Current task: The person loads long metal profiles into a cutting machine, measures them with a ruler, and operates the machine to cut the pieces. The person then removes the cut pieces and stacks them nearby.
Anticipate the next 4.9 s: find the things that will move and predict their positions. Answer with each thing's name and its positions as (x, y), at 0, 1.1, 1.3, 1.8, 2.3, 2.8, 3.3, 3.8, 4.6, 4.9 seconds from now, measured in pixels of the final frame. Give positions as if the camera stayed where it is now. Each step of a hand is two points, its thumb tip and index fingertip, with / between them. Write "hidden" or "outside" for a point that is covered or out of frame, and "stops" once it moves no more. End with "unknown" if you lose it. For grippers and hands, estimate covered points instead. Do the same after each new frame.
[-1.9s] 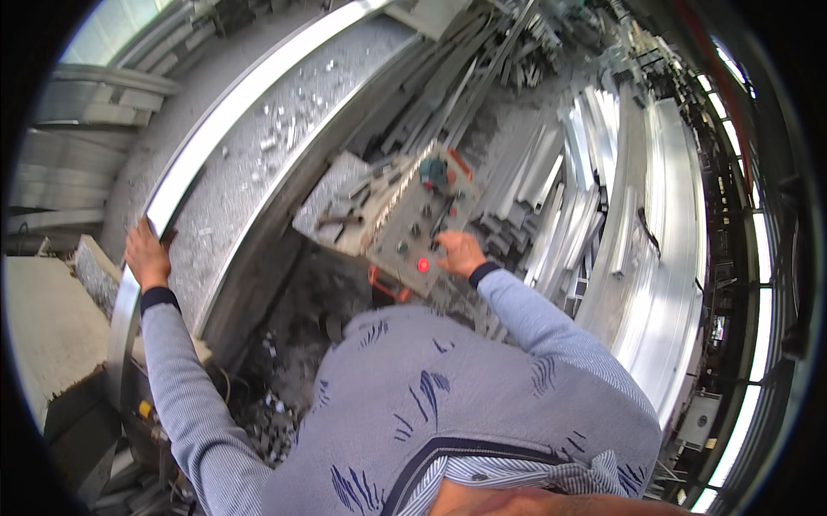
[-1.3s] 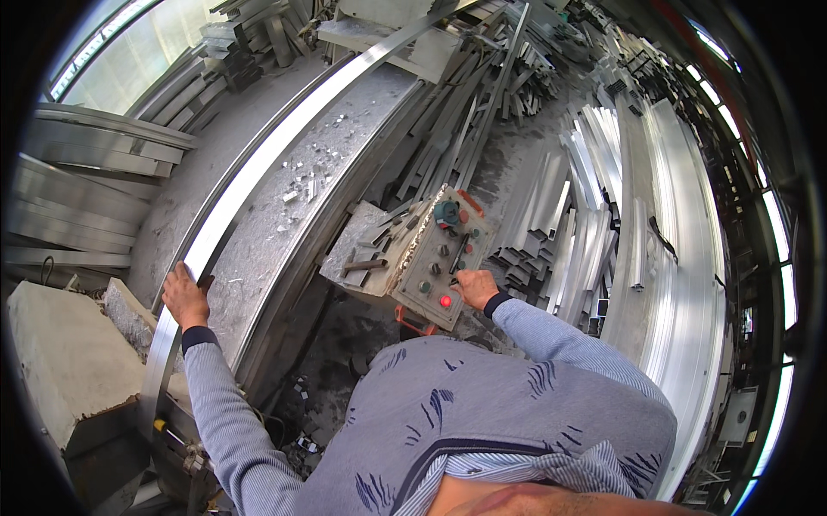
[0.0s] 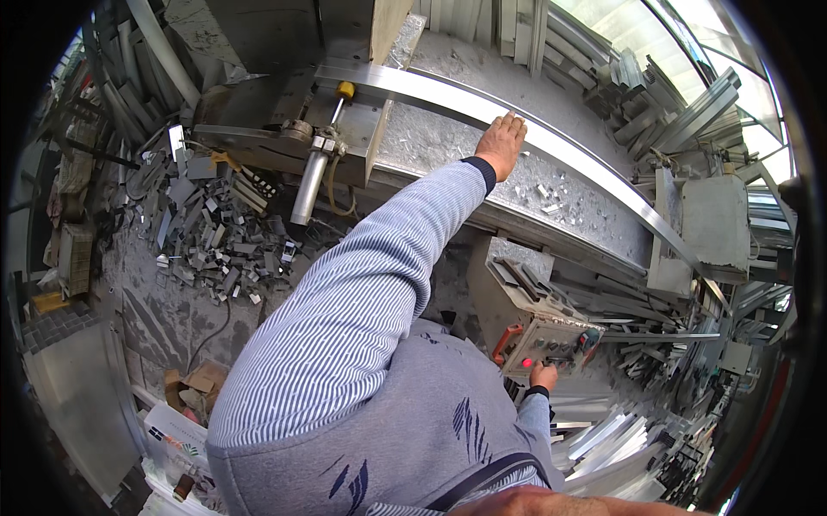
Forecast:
long silver aluminium profile: (558, 144) (609, 212) stops
left hand: (511, 146)/(524, 124) (335, 353)/(323, 344) (350, 350)/(342, 338) (364, 343)/(358, 330) (369, 350)/(359, 336) (346, 353)/(335, 341) (359, 358)/(350, 345) stops
right hand: (538, 361)/(546, 365) (545, 383)/(552, 379) (556, 375)/(569, 370) (547, 367)/(565, 357) (553, 364)/(567, 352) stops

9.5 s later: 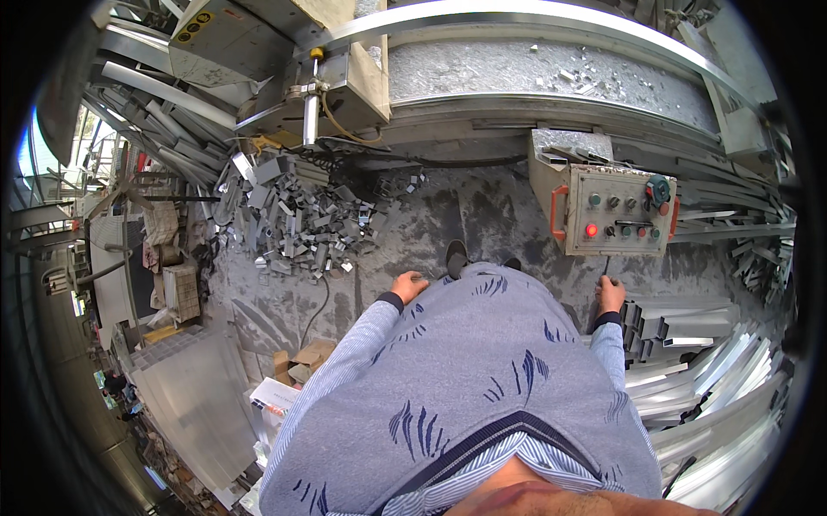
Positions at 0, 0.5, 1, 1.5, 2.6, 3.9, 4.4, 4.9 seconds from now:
long silver aluminium profile: (543, 13) (543, 13) (543, 13) (543, 13) (543, 13) (554, 23) (562, 85) (555, 84)
teal tape measure: (658, 191) (658, 191) (658, 191) (658, 191) (660, 194) (499, 188) (473, 167) (484, 114)
left hand: (427, 282)/(420, 275) (413, 282)/(409, 272) (413, 282)/(408, 272) (414, 275)/(413, 267) (421, 203)/(418, 196) (383, 43)/(379, 19) (341, 127)/(343, 93) (363, 119)/(358, 83)
right hand: (603, 277)/(603, 277) (611, 243)/(606, 251) (606, 226)/(599, 235) (601, 229)/(596, 237) (652, 199)/(671, 194) (495, 188)/(511, 186) (467, 176)/(473, 167) (473, 116)/(481, 108)

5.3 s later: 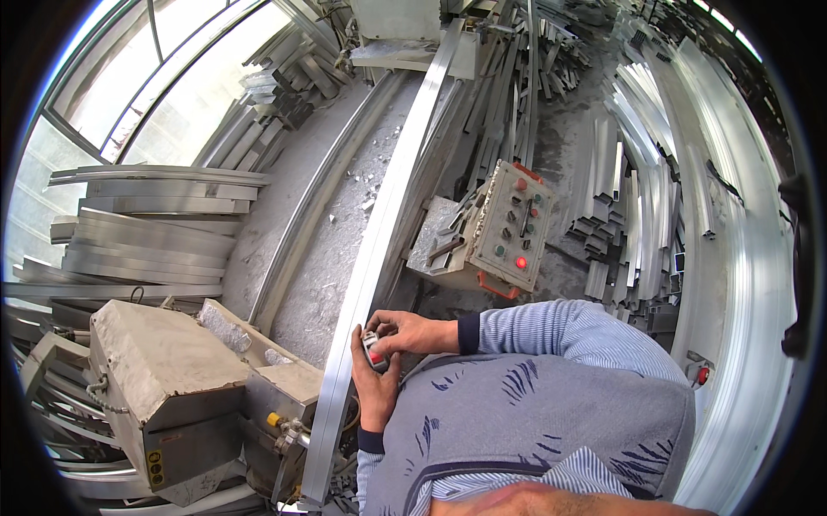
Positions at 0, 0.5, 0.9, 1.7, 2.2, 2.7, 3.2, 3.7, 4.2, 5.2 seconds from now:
teal tape measure: (373, 348) (395, 349) (398, 356) (386, 341) (391, 354) (387, 337) (363, 376) (360, 349) (358, 342) (343, 437)
left hand: (398, 358)/(360, 329) (403, 354)/(392, 337) (406, 355)/(404, 351) (390, 334)/(394, 334) (393, 340)/(401, 346) (390, 331)/(396, 336) (363, 386)/(368, 391) (361, 341)/(367, 350) (359, 337)/(367, 343) (342, 428)/(343, 432)
right hand: (377, 350)/(369, 338) (404, 326)/(403, 319) (546, 128)/(540, 140) (391, 295)/(407, 300) (429, 174)/(431, 189) (413, 196)/(416, 211) (430, 95)/(429, 104) (422, 111)/(422, 119) (422, 110)/(423, 117) (445, 180)/(442, 175)

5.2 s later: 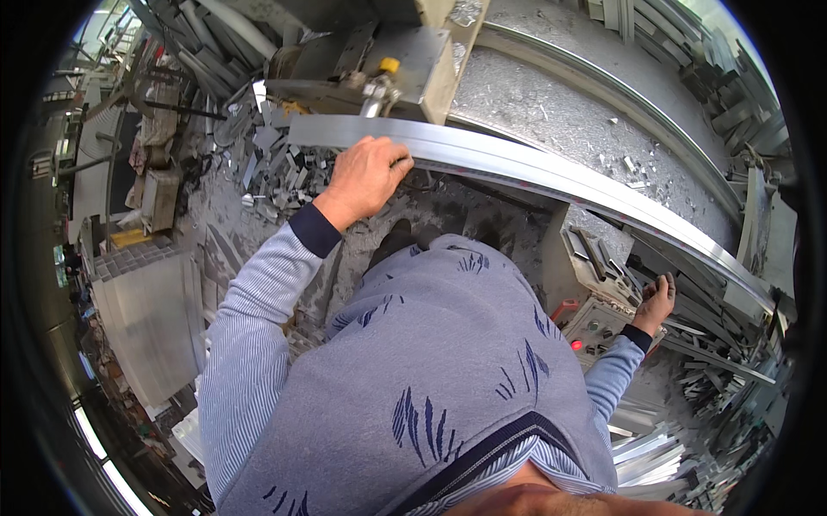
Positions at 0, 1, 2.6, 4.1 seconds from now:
teal tape measure: (392, 160) (293, 134) stops
left hand: (409, 164)/(401, 162) (294, 131)/(295, 130) stops
right hand: (664, 276)/(667, 271) (460, 277)/(469, 268) (503, 178)/(501, 136) (504, 177)/(502, 134)

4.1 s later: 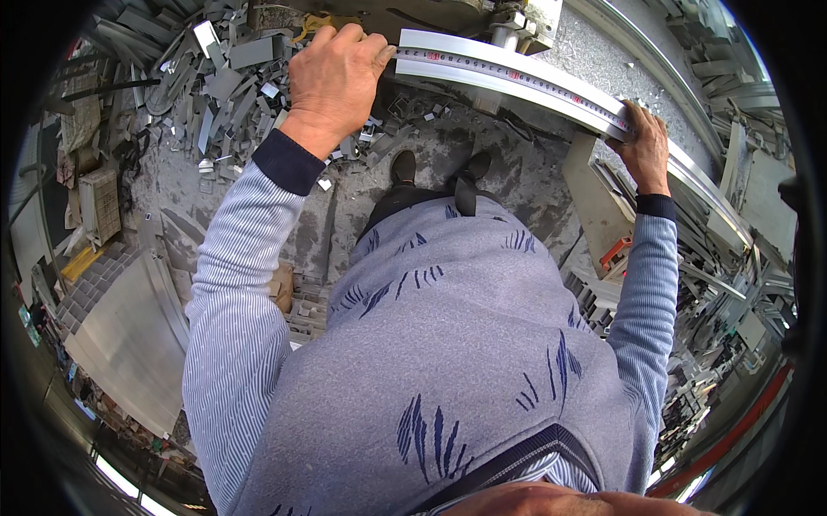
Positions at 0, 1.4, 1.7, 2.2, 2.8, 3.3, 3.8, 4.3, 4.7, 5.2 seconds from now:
teal tape measure: (384, 54) (395, 145) (412, 217) (571, 267) (605, 260) (623, 261) (671, 246) (662, 228) (657, 236) (658, 245)
left hand: (392, 52)/(375, 53) (421, 161)/(396, 152) (435, 204)/(418, 198) (546, 224)/(532, 232) (593, 245)/(588, 237) (626, 275)/(630, 255) (667, 256)/(675, 241) (667, 236)/(665, 221) (657, 240)/(661, 229) (655, 248)/(661, 237)
right hand: (615, 139)/(623, 101) (629, 192)/(667, 187) (655, 220)/(653, 213) (709, 254)/(709, 245) (675, 281)/(671, 271) (604, 301)/(599, 288) (591, 347)/(590, 340) (591, 355)/(589, 351) (601, 345)/(600, 340) (638, 338)/(636, 333)

